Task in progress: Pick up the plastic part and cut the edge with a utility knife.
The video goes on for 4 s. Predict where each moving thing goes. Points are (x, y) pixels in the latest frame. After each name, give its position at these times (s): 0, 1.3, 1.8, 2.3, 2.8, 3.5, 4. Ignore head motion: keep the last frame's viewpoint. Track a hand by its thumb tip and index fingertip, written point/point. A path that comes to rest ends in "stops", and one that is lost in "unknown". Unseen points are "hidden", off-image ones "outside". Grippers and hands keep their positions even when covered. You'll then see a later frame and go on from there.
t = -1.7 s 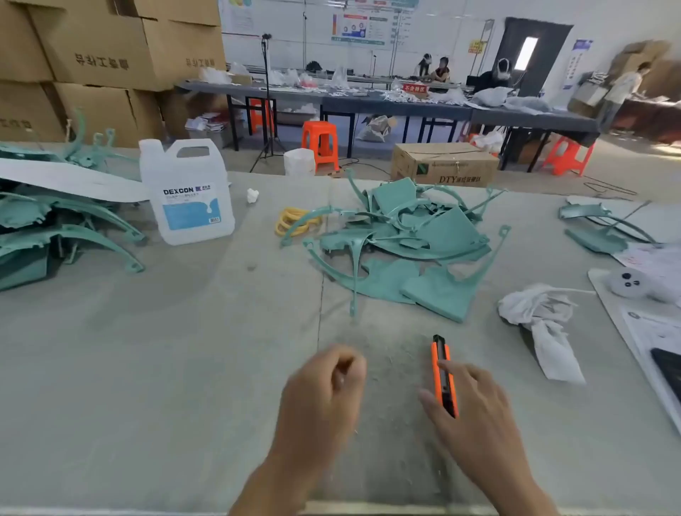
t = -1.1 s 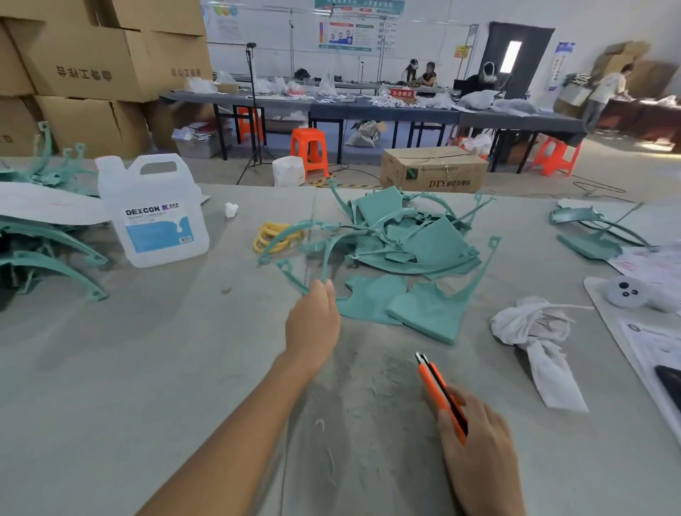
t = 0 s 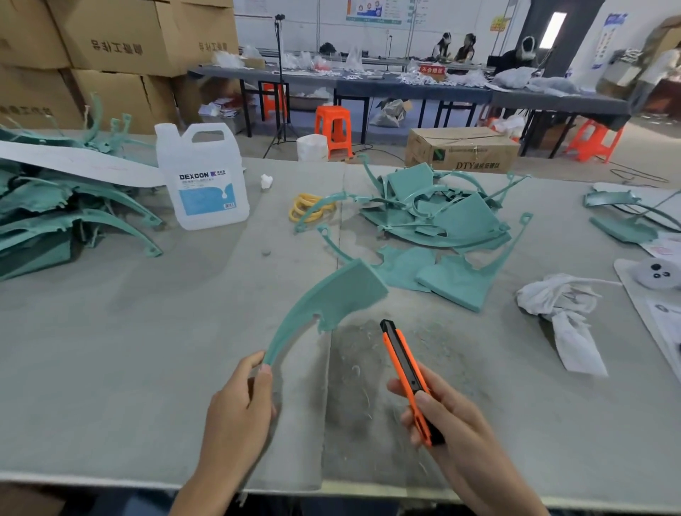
orange utility knife: (410, 378) (354, 289) (346, 295) (351, 315) (347, 335) (353, 336) (485, 286)
teal plastic part with curved arm: (330, 298) (331, 321) (321, 328) (324, 327) (347, 308) (344, 310) (379, 326)
left hand: (264, 366)/(275, 357) (288, 346)/(312, 339) (287, 390)/(298, 406) (292, 384)/(307, 381) (301, 388)/(302, 367) (283, 383)/(295, 405) (332, 406)/(330, 423)
right hand: (416, 400)/(399, 366) (336, 303)/(345, 289) (334, 309)/(354, 313) (342, 322)/(338, 292) (344, 345)/(337, 313) (350, 343)/(338, 310) (470, 291)/(468, 280)

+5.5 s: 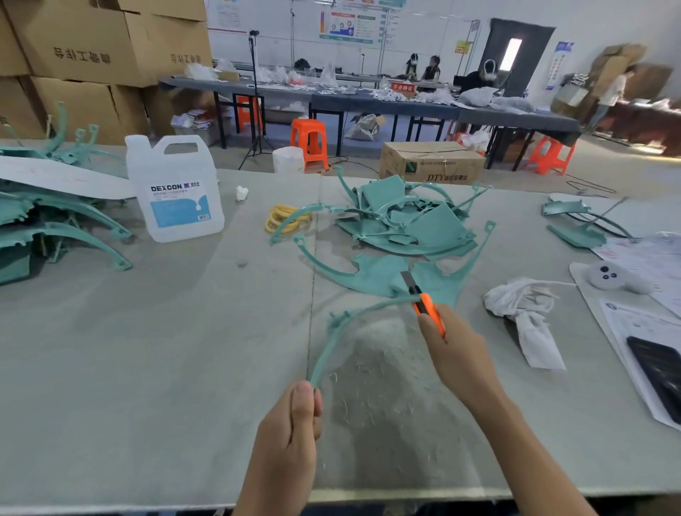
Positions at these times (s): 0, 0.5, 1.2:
orange utility knife: (428, 307) (361, 375) (416, 296)
teal plastic part with curved arm: (356, 314) (348, 316) (344, 321)
left hand: (301, 383)/(321, 418) (301, 386)/(315, 426) (270, 360)/(287, 391)
right hand: (422, 316)/(422, 325) (359, 394)/(357, 372) (394, 326)/(408, 306)

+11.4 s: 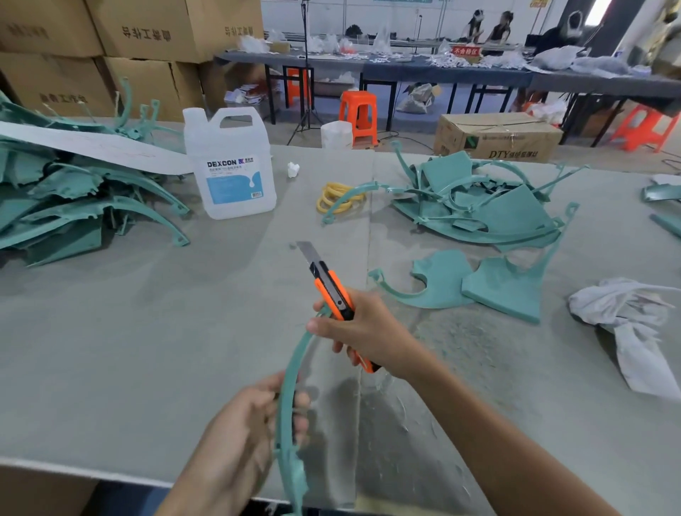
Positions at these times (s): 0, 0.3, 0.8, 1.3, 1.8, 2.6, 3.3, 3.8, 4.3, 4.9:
orange utility knife: (336, 298) (338, 288) (363, 299) (417, 259) (373, 299) (367, 299) (369, 291) (372, 286) (353, 301) (378, 265)
teal plastic part with curved arm: (287, 442) (280, 439) (305, 421) (324, 384) (320, 391) (286, 344) (277, 341) (271, 341) (293, 337) (239, 400)
teal plastic part with curved arm: (439, 281) (439, 281) (439, 281) (456, 248) (449, 267) stops
left hand: (299, 390)/(315, 385) (301, 328)/(317, 341) (304, 318)/(321, 319) (326, 298)/(343, 298) (324, 297)/(330, 304) (319, 302)/(327, 302) (320, 303)/(328, 304) (321, 304)/(326, 304) (321, 304)/(319, 306) (332, 304)/(347, 317)
right hand: (306, 323)/(317, 311) (313, 304)/(322, 300) (357, 302)/(370, 312) (409, 260)/(421, 276) (370, 300)/(385, 310) (366, 299)/(384, 306) (367, 290)/(379, 303) (370, 286)/(382, 299) (367, 305)/(362, 291) (341, 283)/(360, 286)

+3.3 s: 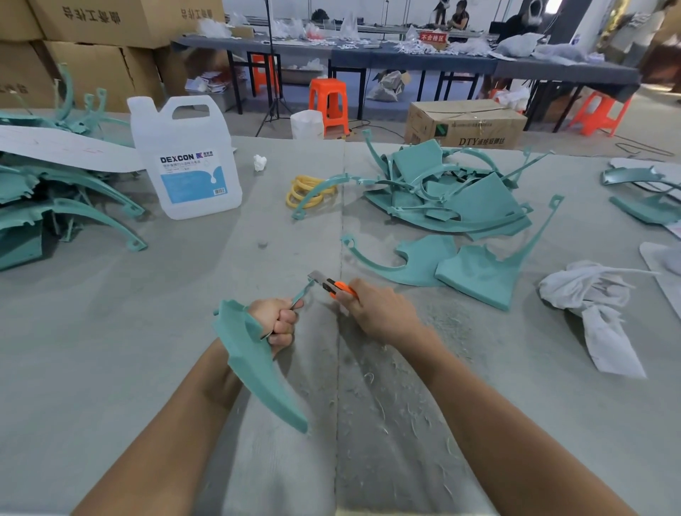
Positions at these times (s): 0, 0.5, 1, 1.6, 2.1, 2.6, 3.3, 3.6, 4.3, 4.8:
orange utility knife: (343, 289) (345, 284) (326, 301) (349, 263) (441, 270) (413, 271) (370, 362) (369, 359) (346, 369) (367, 362)
teal plastic part with curved arm: (247, 349) (241, 350) (264, 344) (204, 421) (297, 340) (321, 390) (345, 393) (347, 394) (334, 399) (340, 392)
left hand: (292, 305)/(300, 306) (293, 306)/(297, 306) (293, 306)/(290, 309) (301, 309)/(319, 320) (199, 339)/(213, 356) (309, 422)/(286, 368) (366, 453)/(322, 413) (367, 446)/(323, 391) (354, 442)/(315, 404) (357, 440)/(314, 402)
right hand: (340, 289)/(354, 300) (343, 284)/(356, 296) (340, 305)/(335, 290) (311, 285)/(331, 286) (396, 286)/(413, 280) (391, 281)/(400, 282) (375, 369)/(366, 352) (370, 369)/(362, 344) (347, 377)/(343, 338) (369, 368)/(367, 329)

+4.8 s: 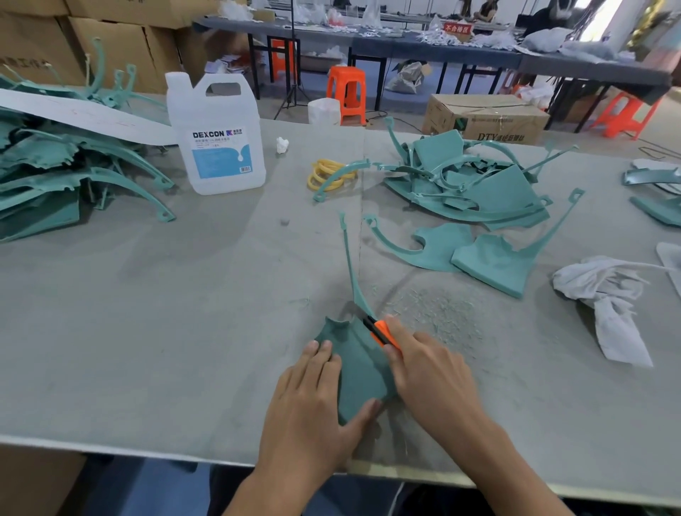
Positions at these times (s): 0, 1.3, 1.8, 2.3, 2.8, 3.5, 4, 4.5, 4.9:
orange utility knife: (384, 333) (344, 331) (348, 326) (359, 321) (344, 331) (337, 308) (400, 303) (441, 323) (456, 314)
teal plastic part with curved arm: (358, 360) (333, 358) (334, 355) (336, 349) (331, 348) (274, 336) (319, 327) (405, 340) (410, 338)
left hand: (373, 401)/(331, 368) (340, 402)/(321, 368) (340, 403)/(321, 372) (338, 401)/(326, 369) (337, 398)/(326, 368) (244, 376)/(227, 346) (275, 364)/(276, 327) (390, 342)/(392, 330) (394, 343)/(393, 340)
right hand: (386, 338)/(385, 303) (347, 335)/(344, 306) (352, 329)/(348, 302) (359, 327)/(358, 302) (349, 338)/(345, 304) (321, 314)/(328, 297) (378, 311)/(386, 298) (434, 333)/(426, 307) (442, 311)/(443, 311)

